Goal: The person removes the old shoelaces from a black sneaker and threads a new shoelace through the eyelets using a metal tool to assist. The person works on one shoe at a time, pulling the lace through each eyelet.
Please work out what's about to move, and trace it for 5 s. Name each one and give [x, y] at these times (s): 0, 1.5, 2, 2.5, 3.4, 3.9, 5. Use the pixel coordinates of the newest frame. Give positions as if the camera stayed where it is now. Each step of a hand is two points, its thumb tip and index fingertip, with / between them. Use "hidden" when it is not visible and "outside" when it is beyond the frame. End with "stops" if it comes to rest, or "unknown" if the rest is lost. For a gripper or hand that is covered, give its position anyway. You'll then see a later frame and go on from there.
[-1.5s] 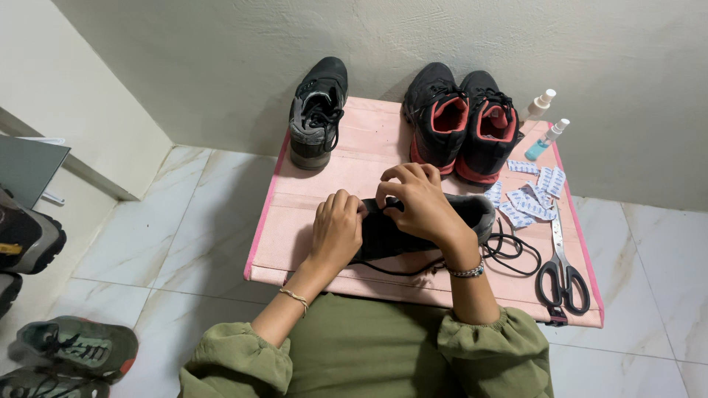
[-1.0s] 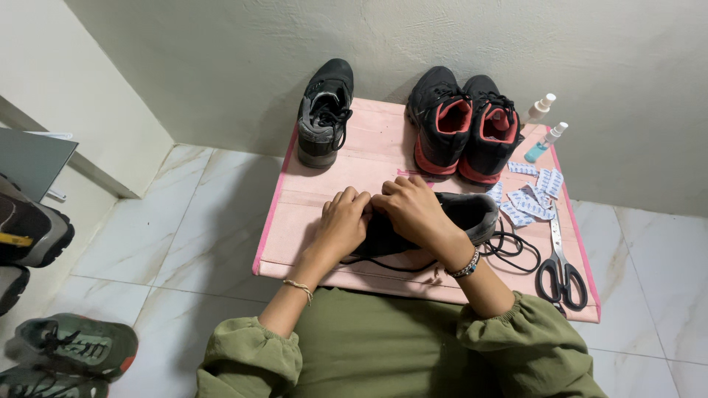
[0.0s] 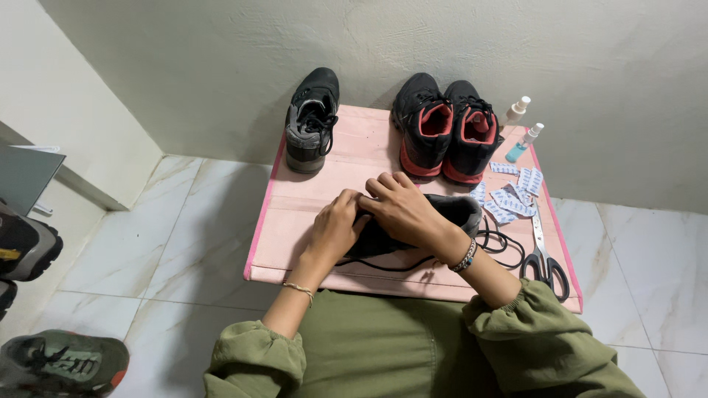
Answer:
black sneaker with gray lining: [396, 228] [397, 223] [406, 227] [419, 237] [382, 224] [377, 228] [366, 226]
left hand: [368, 219]/[362, 204] [354, 209]/[367, 203] [380, 232]/[372, 233] [391, 251]/[385, 254] [386, 238]/[388, 228] [383, 238]/[387, 233] [387, 243]/[380, 238]
right hand: [376, 213]/[372, 208] [386, 206]/[381, 202] [417, 206]/[413, 203] [426, 227]/[459, 201] [382, 206]/[376, 177] [410, 227]/[412, 203] [399, 252]/[404, 252]

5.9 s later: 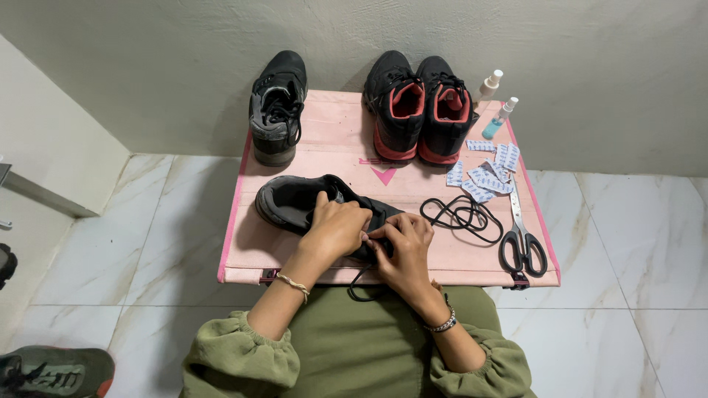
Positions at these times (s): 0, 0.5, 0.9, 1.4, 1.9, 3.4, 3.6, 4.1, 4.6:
left hand: [366, 238]/[364, 228] [364, 234]/[359, 223] [360, 231]/[358, 223] [362, 232]/[360, 226] [357, 224]/[354, 223] [370, 235]/[364, 228] [369, 231]/[361, 229] stops

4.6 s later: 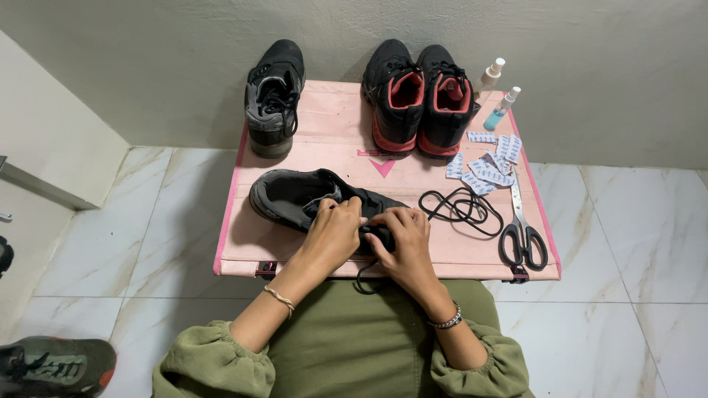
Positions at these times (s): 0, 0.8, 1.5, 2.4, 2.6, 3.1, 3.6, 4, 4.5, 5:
black shoelace: [459, 210] [459, 210] [451, 212] [458, 210] [459, 210] [399, 217] [403, 219] [361, 194] [383, 203] [362, 230]
left hand: [363, 219]/[356, 220] [359, 210]/[352, 212] [314, 179]/[318, 187] [362, 225]/[373, 213] [376, 241]/[391, 214] [333, 206]/[331, 200] [432, 238]/[419, 219] [286, 188]/[294, 185] [338, 200]/[348, 207] [394, 217]/[394, 221]
right hand: [365, 234]/[371, 224] [364, 233]/[366, 228] [366, 233]/[369, 229] [377, 242]/[374, 223] [395, 249]/[389, 221] [438, 217]/[450, 194] [420, 233]/[430, 207] [434, 202]/[422, 192] [437, 206]/[438, 195] [420, 222]/[429, 205]

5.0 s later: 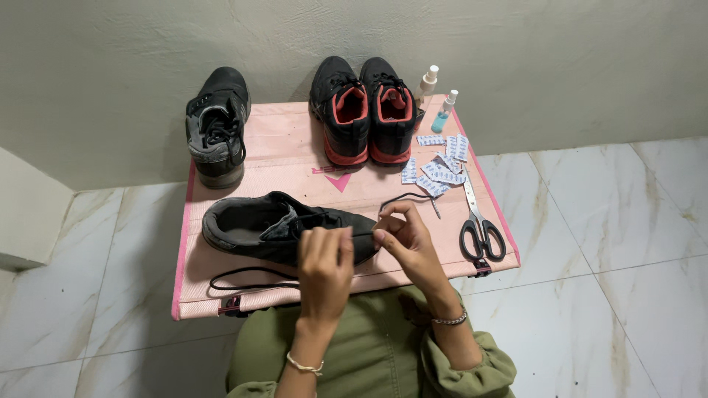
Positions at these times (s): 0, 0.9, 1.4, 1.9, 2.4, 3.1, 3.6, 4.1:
black shoelace: [321, 249] [257, 276] [249, 273] [231, 275] [236, 267] stops
thin metal tool: [435, 208] [435, 208] [422, 207] [410, 206] [367, 206] [346, 210] [341, 210] [338, 208]
left hand: [349, 231]/[350, 235] [349, 237]/[337, 209] [331, 236]/[328, 244] [313, 227]/[316, 215] [328, 219]/[324, 208] [334, 206]/[325, 207] stops
right hand: [377, 231]/[384, 214] [371, 228]/[372, 216] [421, 209]/[427, 206] [407, 219]/[414, 222] [356, 212]/[359, 207] [355, 214]/[353, 214] [351, 211]/[350, 212] [350, 211]/[351, 214]

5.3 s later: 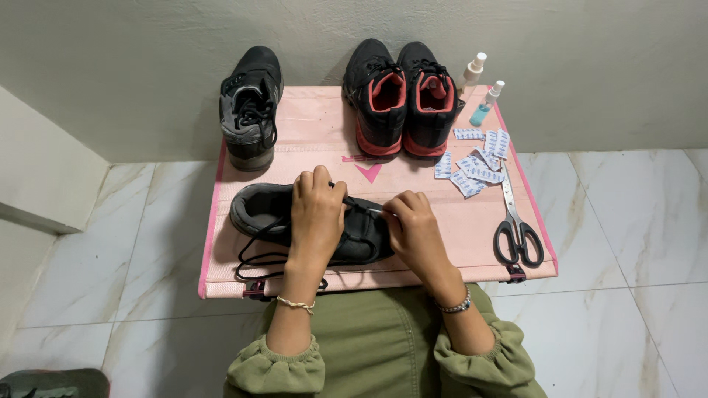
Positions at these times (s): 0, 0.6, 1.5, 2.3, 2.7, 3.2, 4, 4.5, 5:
thin metal tool: [378, 211] [379, 204] [372, 195] [369, 191] [375, 196] [384, 196] [358, 193] [348, 199] [354, 204]
left hand: [343, 209]/[339, 200] [360, 207]/[350, 201] [361, 189]/[353, 190] [363, 187]/[355, 187] [362, 193]/[355, 193] [358, 210]/[354, 202] [336, 214]/[332, 204] [337, 204]/[328, 189] [345, 205]/[336, 200]
right hand: [384, 212]/[384, 213] [383, 208]/[382, 210] [387, 200]/[385, 201] [377, 193]/[379, 194] [379, 198]/[378, 196] [386, 202]/[384, 188] [351, 181]/[346, 172] [337, 190]/[336, 182] [343, 197]/[345, 180]

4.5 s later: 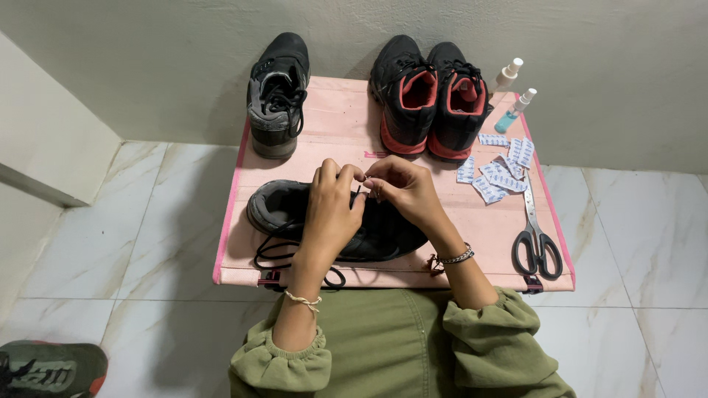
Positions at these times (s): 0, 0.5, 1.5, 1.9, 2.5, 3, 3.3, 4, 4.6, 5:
black shoelace: [277, 252] [279, 248] [278, 248] [278, 249] [277, 251] [277, 254] [276, 257] [277, 260] [280, 261] [314, 270]
left hand: [365, 196]/[359, 180] [372, 198]/[364, 192] [354, 196]/[354, 196] [354, 194]/[354, 195] [357, 189]/[356, 191] [360, 192]/[360, 190] [365, 197]/[369, 194] [366, 191]/[362, 190] stops
right hand: [366, 182]/[366, 173] [370, 190]/[374, 172] [384, 201]/[386, 198] [383, 197]/[386, 197] [383, 195]/[387, 195] [381, 199]/[384, 194] stops

